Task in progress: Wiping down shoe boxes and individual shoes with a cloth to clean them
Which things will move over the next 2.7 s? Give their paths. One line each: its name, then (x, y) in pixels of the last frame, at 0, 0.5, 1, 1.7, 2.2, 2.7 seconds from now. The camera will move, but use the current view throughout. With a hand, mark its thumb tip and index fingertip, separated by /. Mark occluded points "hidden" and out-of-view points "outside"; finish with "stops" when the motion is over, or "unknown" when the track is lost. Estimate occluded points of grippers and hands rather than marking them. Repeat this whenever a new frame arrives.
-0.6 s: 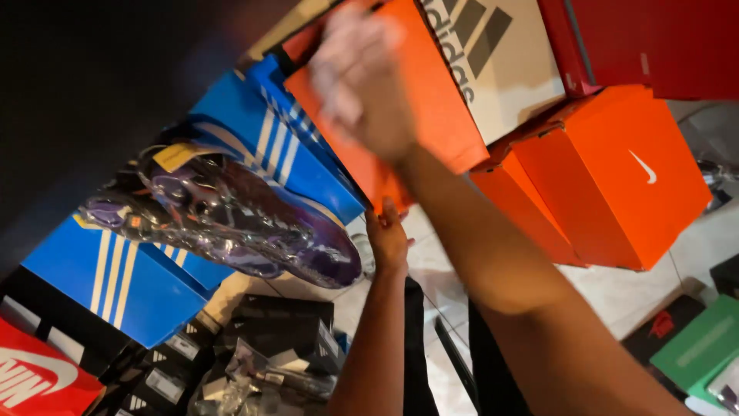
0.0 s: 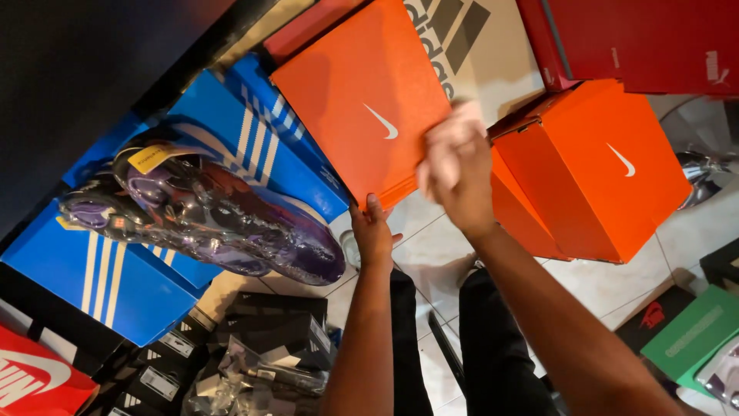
pink cloth: (448, 144) (450, 148) (500, 161) (298, 108) (294, 92) (321, 145)
orange Nike shoe box: (364, 104) (365, 106) (366, 118) (347, 146) (340, 142) (342, 140)
left hand: (370, 193)/(353, 194) (376, 197)/(357, 192) (371, 208)/(348, 209) (331, 256)/(283, 216) (326, 254)/(280, 219) (330, 244)/(285, 210)
right hand: (423, 173)/(434, 129) (453, 145)/(481, 122) (512, 177)/(482, 163) (293, 134)/(298, 94) (292, 112)/(297, 87) (324, 177)/(320, 131)

